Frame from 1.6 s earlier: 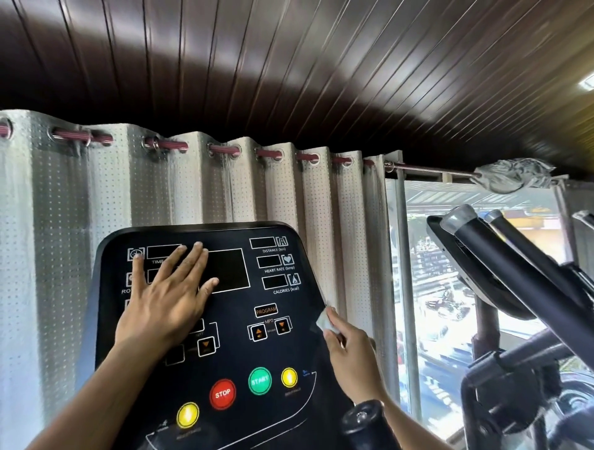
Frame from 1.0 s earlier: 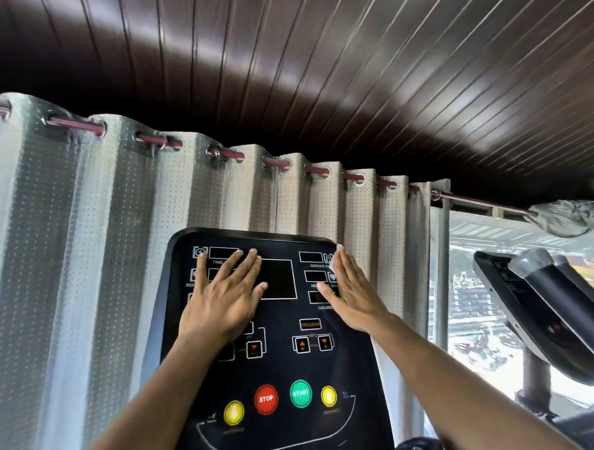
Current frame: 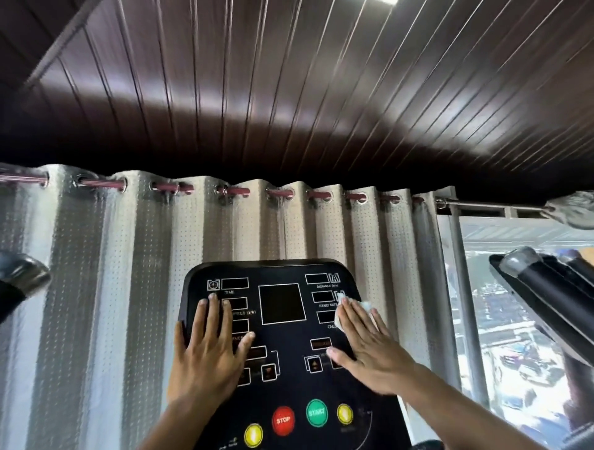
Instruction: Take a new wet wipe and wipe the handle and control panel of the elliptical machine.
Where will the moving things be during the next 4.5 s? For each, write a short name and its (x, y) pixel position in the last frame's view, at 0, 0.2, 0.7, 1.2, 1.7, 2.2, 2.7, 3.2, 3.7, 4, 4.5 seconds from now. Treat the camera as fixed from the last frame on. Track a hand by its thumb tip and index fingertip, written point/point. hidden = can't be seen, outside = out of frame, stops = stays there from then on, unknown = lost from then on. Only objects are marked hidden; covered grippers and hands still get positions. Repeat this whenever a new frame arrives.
white wet wipe: (351, 311) (339, 278) (343, 280) (338, 293) (349, 303) (302, 331) (277, 324) (264, 325) (231, 324) (232, 282) (201, 289)
left hand: (250, 338)/(221, 314) (252, 341)/(220, 312) (252, 340)/(221, 312) (250, 339)/(221, 310) (235, 330)/(225, 295) (211, 320)/(197, 290) (199, 325)/(183, 294) (192, 346)/(176, 315) (188, 349)/(177, 319) (183, 351)/(179, 322) (183, 355)/(178, 327)
right hand: (329, 344)/(340, 299) (313, 305)/(329, 270) (321, 312)/(333, 272) (320, 328)/(327, 282) (332, 344)/(339, 297) (309, 373)/(303, 317) (287, 376)/(273, 322) (282, 364)/(267, 313) (252, 375)/(229, 325) (240, 316)/(232, 276) (212, 325)/(197, 287)

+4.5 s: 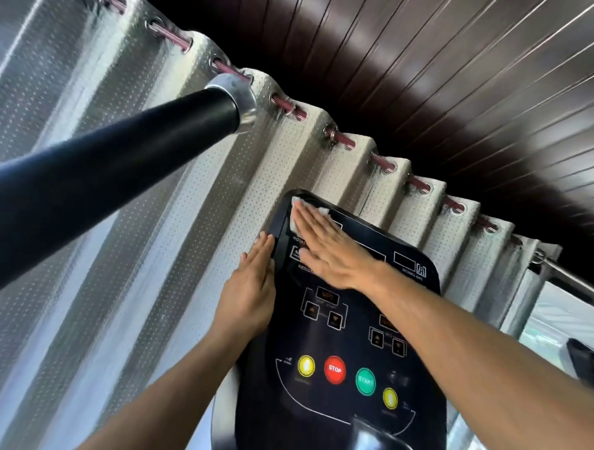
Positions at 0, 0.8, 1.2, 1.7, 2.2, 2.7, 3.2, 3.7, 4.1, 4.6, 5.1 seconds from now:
white wet wipe: (304, 212) (384, 247) (379, 234) (316, 199) (286, 202) (278, 235) (293, 225) (311, 232) (326, 318) (342, 319) (323, 303)
left hand: (268, 262)/(270, 234) (261, 275)/(266, 235) (263, 268)/(268, 232) (271, 264)/(271, 231) (271, 266)/(276, 238) (252, 324)/(268, 283) (232, 336)/(262, 281) (253, 317)/(260, 278) (252, 316)/(258, 280) stops
right hand: (300, 250)/(300, 208) (364, 262)/(384, 238) (373, 239)/(383, 232) (312, 207)/(316, 189) (289, 211)/(281, 198) (277, 270)/(262, 240) (290, 271)/(290, 222) (286, 269)/(301, 229) (306, 356)/(321, 302) (316, 357)/(339, 310) (311, 330)/(343, 288)

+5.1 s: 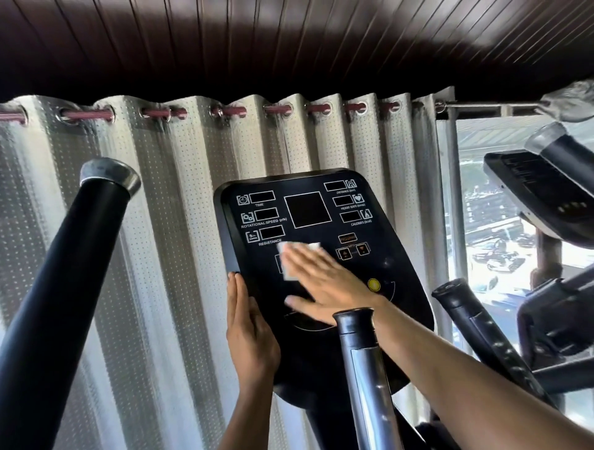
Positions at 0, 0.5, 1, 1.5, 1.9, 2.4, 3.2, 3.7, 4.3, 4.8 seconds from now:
white wet wipe: (292, 258) (321, 236) (328, 250) (378, 222) (393, 235) (400, 252) (322, 290) (338, 296) (313, 336) (252, 262)
left hand: (246, 303)/(236, 275) (246, 303)/(235, 276) (246, 305)/(236, 277) (247, 305)/(236, 278) (247, 304)/(235, 278) (252, 302)/(238, 278) (252, 302)/(238, 278) (251, 304)/(237, 276) (194, 277)/(197, 193) (145, 272)/(106, 187)
right hand: (295, 282)/(300, 238) (311, 261)/(317, 225) (300, 284)/(318, 247) (352, 233)/(380, 213) (375, 238)/(398, 240) (376, 266)/(406, 252) (315, 333)/(330, 295) (346, 321)/(332, 280) (320, 369)/(303, 336) (237, 294)/(247, 248)

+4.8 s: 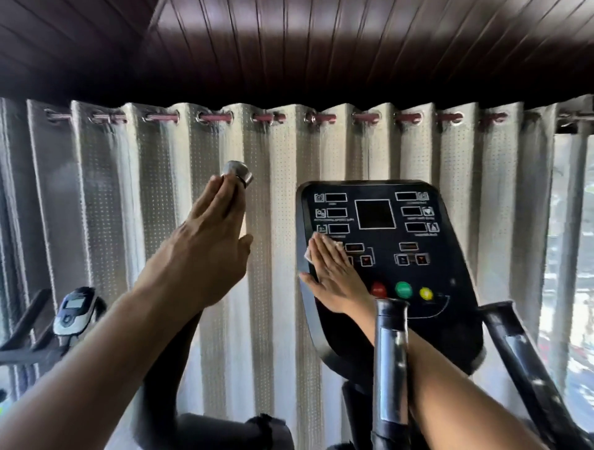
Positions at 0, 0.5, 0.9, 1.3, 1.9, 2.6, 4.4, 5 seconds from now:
white wet wipe: (317, 250) (307, 283) (300, 233) (306, 286) (302, 286) (322, 341) hidden (447, 307)
left hand: (248, 238)/(236, 181) (253, 236)/(240, 179) (247, 229)/(235, 171) (249, 230)/(236, 174) (249, 236)/(238, 182) (279, 249)/(279, 196) (329, 270)/(327, 248) (327, 263)/(314, 239)
right hand: (302, 272)/(316, 239) (307, 312)/(303, 271) (299, 251)/(296, 222) (297, 320)/(300, 282) (290, 313)/(300, 275) (334, 388)/(321, 337) (332, 368)/(356, 331) (425, 317)/(459, 301)

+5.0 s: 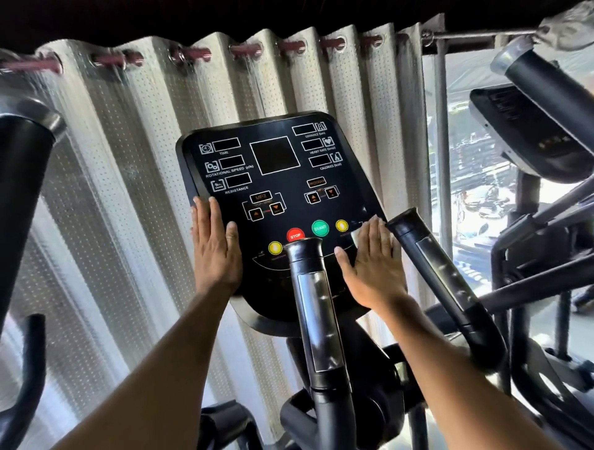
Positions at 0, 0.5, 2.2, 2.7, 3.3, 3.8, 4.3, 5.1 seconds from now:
white wet wipe: (362, 232) hidden hidden hidden hidden (376, 311) (395, 268) (369, 274)
left hand: (230, 221)/(209, 199) (229, 231)/(225, 200) (232, 227)/(228, 203) (230, 227)/(224, 204) (248, 234)/(240, 208) (251, 234)/(242, 208) (274, 242)/(267, 205) (271, 240)/(266, 208)
right hand: (344, 248)/(371, 223) (315, 332)/(306, 301) unknown

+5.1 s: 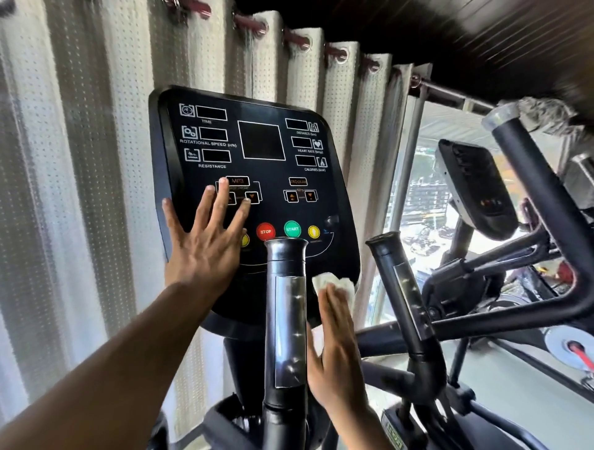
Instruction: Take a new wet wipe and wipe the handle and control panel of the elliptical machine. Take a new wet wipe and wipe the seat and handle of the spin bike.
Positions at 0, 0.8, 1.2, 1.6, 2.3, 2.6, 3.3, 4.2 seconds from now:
white wet wipe: (333, 287) (344, 178) (347, 203) (335, 136) (326, 328) outside hidden hidden
left hand: (240, 229)/(242, 194) (236, 234)/(239, 198) (234, 237)/(238, 198) (231, 237)/(236, 198) (215, 272)/(214, 240) outside unknown
right hand: (306, 321)/(325, 289) (323, 195)/(344, 180) (317, 212)/(344, 202) (298, 133)/(329, 134) (321, 322)/(321, 319) outside unknown

